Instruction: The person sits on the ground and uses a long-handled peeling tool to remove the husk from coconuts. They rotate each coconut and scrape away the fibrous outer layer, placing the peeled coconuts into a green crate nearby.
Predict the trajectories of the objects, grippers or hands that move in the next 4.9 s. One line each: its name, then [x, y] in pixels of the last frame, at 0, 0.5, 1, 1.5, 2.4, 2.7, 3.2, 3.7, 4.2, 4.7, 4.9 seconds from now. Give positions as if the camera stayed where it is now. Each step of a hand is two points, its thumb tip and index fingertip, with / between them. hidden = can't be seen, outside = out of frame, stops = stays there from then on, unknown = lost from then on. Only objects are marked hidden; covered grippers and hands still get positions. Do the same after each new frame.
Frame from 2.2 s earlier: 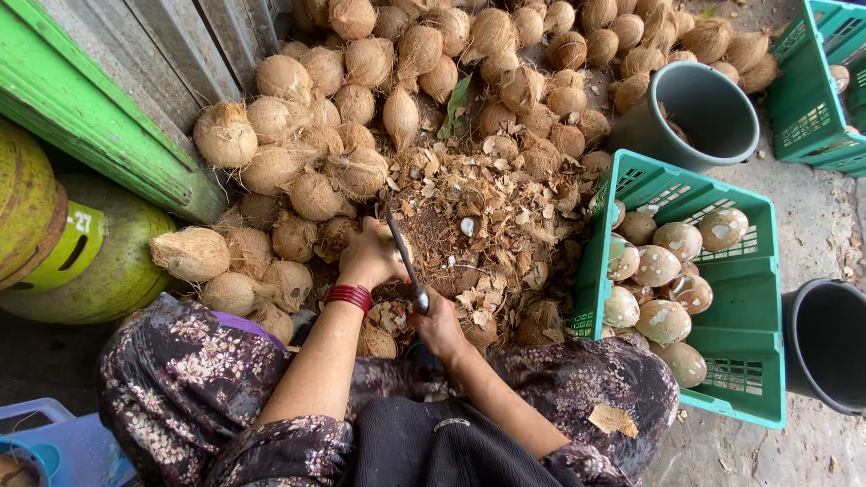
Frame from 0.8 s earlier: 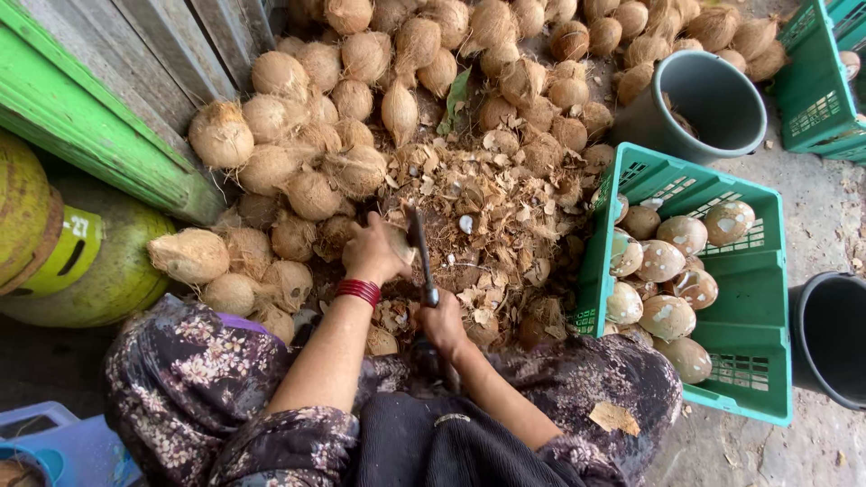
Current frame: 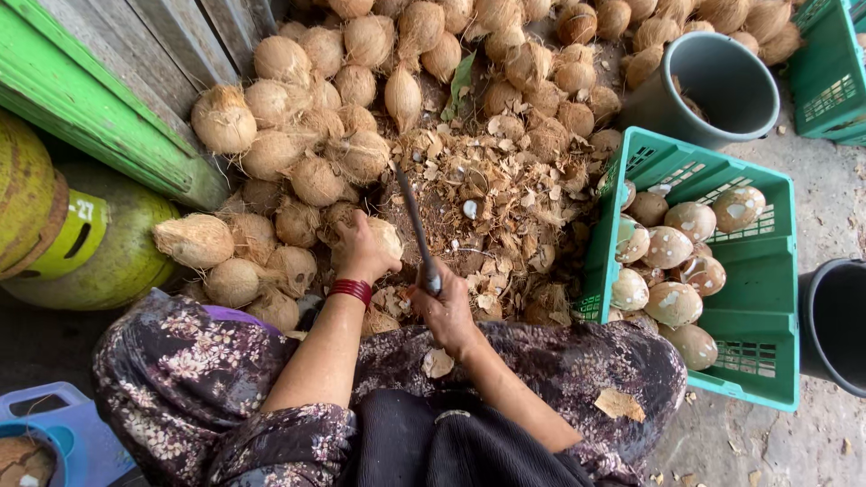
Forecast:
partly shelled coconut: [377, 243] [370, 245] [388, 244] [389, 245] [398, 241] [399, 238] [394, 241] [395, 251] [393, 244] [391, 245] [399, 248]
long-handled cleaver: [430, 272] [433, 291] [436, 285] [432, 283] [443, 280] [437, 281] [447, 283] [436, 291] [434, 284] [440, 286] [442, 280]
left hand: [401, 269]/[361, 221] [393, 266]/[359, 217] [408, 269]/[383, 217] [410, 268]/[379, 220] [417, 269]/[391, 220] [421, 270]/[398, 217] [410, 276]/[391, 218] [416, 269]/[386, 220] [410, 271]/[390, 219] [412, 273]/[380, 224] [410, 275]/[392, 221]
right hand: [422, 298]/[422, 298] [426, 318]/[423, 308] [426, 299]/[427, 299] [429, 295]/[423, 293] [432, 301]/[436, 300] [436, 303]/[432, 300] [438, 307]/[436, 307] [431, 307]/[431, 304] [433, 306]/[432, 302] [429, 315]/[430, 312] [435, 306]/[438, 304]

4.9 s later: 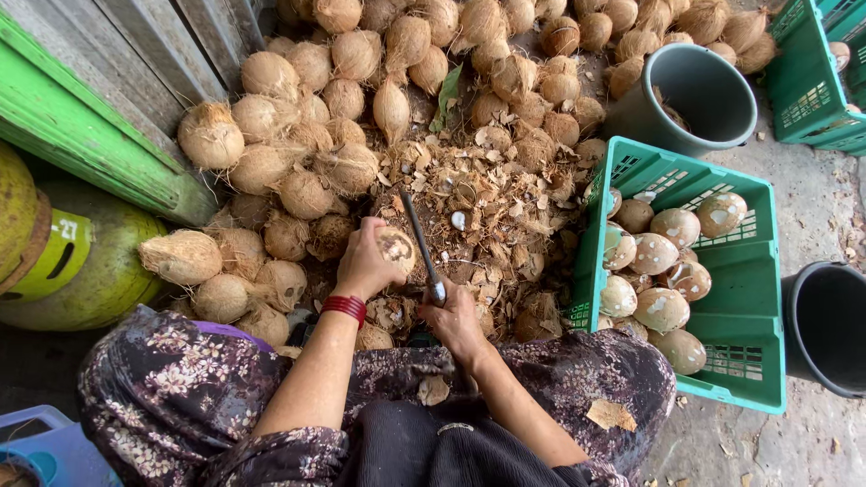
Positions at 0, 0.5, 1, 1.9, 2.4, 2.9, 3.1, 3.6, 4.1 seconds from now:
right hand: [429, 311]/[432, 308] [447, 309]/[443, 289] [423, 322]/[421, 319] [415, 304]/[413, 300] [425, 306]/[426, 302] [429, 308]/[422, 305] [423, 309]/[422, 305] [416, 300]/[422, 300] [410, 303]/[416, 302]

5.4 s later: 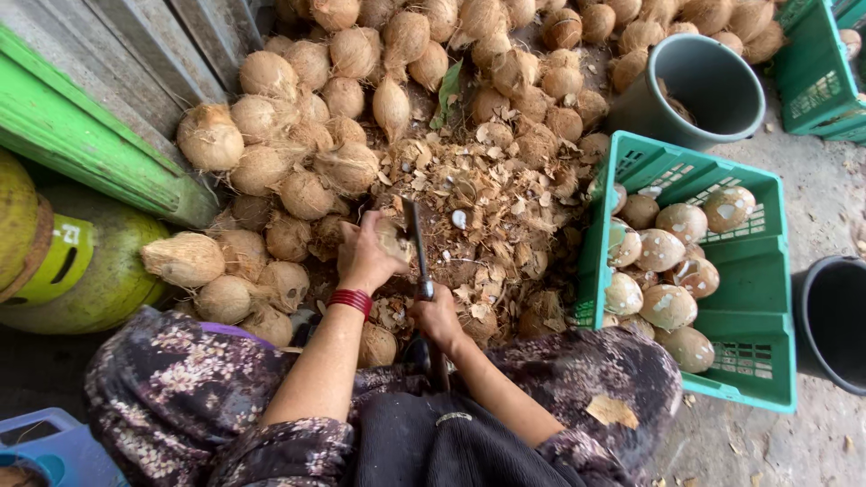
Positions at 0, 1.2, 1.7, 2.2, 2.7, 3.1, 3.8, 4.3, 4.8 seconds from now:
partly shelled coconut: [388, 243] [386, 244] [380, 250] [381, 247] [397, 241] [400, 229] [406, 234] [405, 222] [397, 229]
long-handled cleaver: [425, 284] [428, 281] [428, 284] [441, 277] [455, 277] hidden hidden [451, 277] [435, 280]
left hand: [407, 275]/[383, 219] [406, 272]/[380, 221] [407, 272]/[378, 220] [401, 274]/[370, 219] [414, 249]/[408, 209] [424, 255]/[411, 210] [422, 251]/[423, 210] [423, 256]/[405, 193] [416, 256]/[393, 199]
right hand: [414, 307]/[418, 304] [421, 303]/[424, 301] [415, 309]/[419, 303] [442, 297]/[435, 294] [445, 298]/[444, 298] [445, 281]/[444, 290] [445, 281]/[445, 294] [458, 301]/[451, 292] [446, 306]/[442, 296]

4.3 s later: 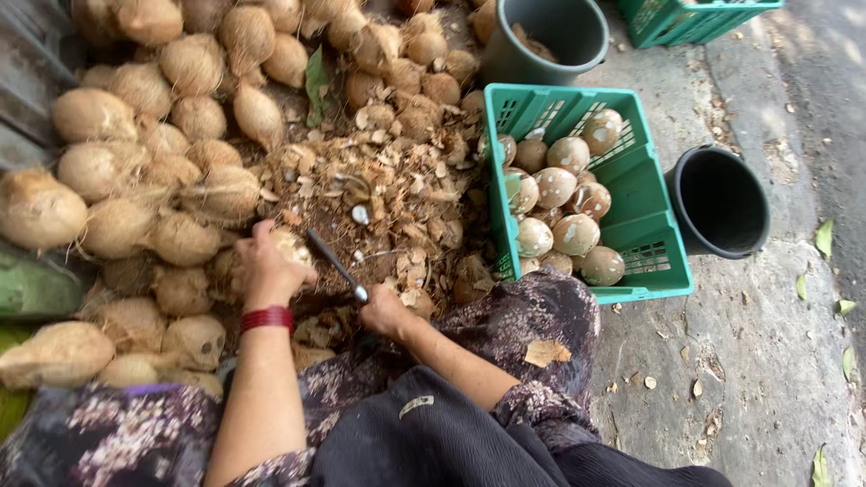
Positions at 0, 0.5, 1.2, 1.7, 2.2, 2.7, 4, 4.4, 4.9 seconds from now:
partly shelled coconut: [284, 253] [278, 262] [291, 240] [283, 261] [285, 271] [218, 292] [305, 254] [324, 257] [319, 252]
long-handled cleaver: [359, 291] [341, 300] [153, 277] [295, 331] [359, 293] [399, 261] [392, 273] [385, 294] [365, 285]
left hand: [315, 282]/[274, 223] [307, 284]/[265, 232] [284, 225]/[283, 255] [311, 283]/[270, 232] [312, 292]/[267, 243] [234, 284]/[181, 279] [332, 272]/[286, 230] [351, 280]/[317, 230] [341, 277]/[310, 225]
right hand: [371, 313]/[364, 305] [359, 323]/[353, 313] [191, 289]/[196, 278] [326, 350]/[327, 332] [356, 325]/[359, 322] [390, 285]/[393, 282] [377, 296]/[381, 292] [374, 322]/[379, 319] [360, 315]/[361, 309]

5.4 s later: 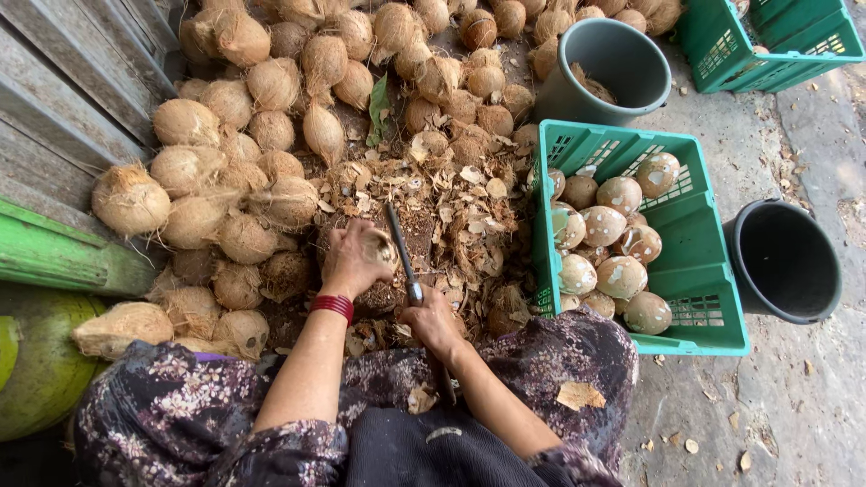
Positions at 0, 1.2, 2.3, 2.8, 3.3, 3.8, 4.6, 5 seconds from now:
partly shelled coconut: [375, 250] [373, 252] [373, 256] [375, 262] [377, 257] [366, 261] [360, 258] [359, 258]
long-handled cleaver: [413, 288] [426, 278] [413, 292] [411, 289] [471, 293] [478, 278] [395, 294] [406, 292]
left hand: [389, 277]/[373, 227] [388, 284]/[370, 229] [387, 283]/[359, 232] [391, 289]/[371, 233] [386, 283]/[370, 229] [391, 287]/[358, 234] [373, 285]/[357, 232] [372, 290]/[355, 232]
right hand: [408, 315]/[409, 309] [411, 302]/[417, 298] [416, 313]/[409, 312] [414, 310]/[406, 304] [451, 315]/[453, 312] [455, 299]/[455, 297] [390, 314]/[386, 309] [395, 309]/[397, 306]

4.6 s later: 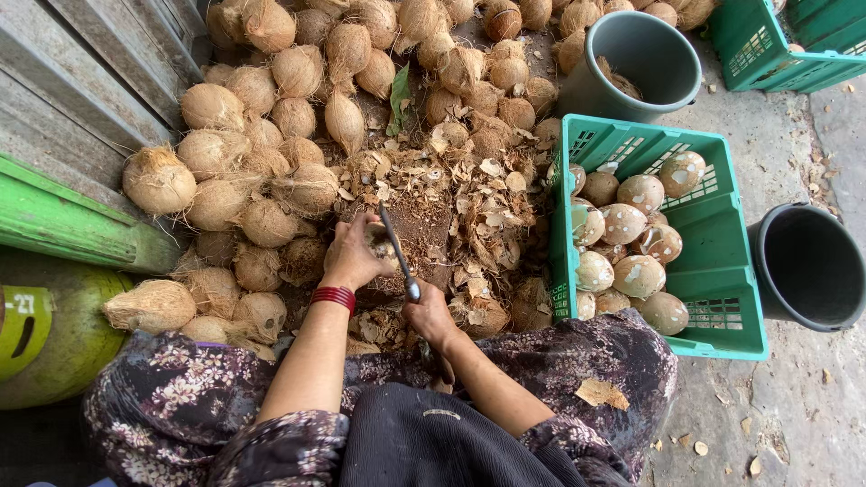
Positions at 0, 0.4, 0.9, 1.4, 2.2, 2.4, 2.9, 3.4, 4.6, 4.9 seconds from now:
left hand: [389, 276]/[375, 223] [389, 281]/[374, 223] [387, 278]/[374, 222] [396, 281]/[355, 231] [391, 278]/[355, 226] [392, 281]/[355, 230] [391, 282]/[359, 226] [392, 280]/[358, 225] [399, 281]/[374, 229] [397, 286]/[369, 227]
right hand: [406, 305]/[402, 301] [411, 300]/[413, 297] [410, 311]/[406, 307] [420, 304]/[422, 302] [412, 316]/[416, 312] [412, 314]/[414, 315] [410, 321]/[415, 323] [410, 323]/[411, 322] [417, 311]/[413, 313] [417, 315]/[412, 316]

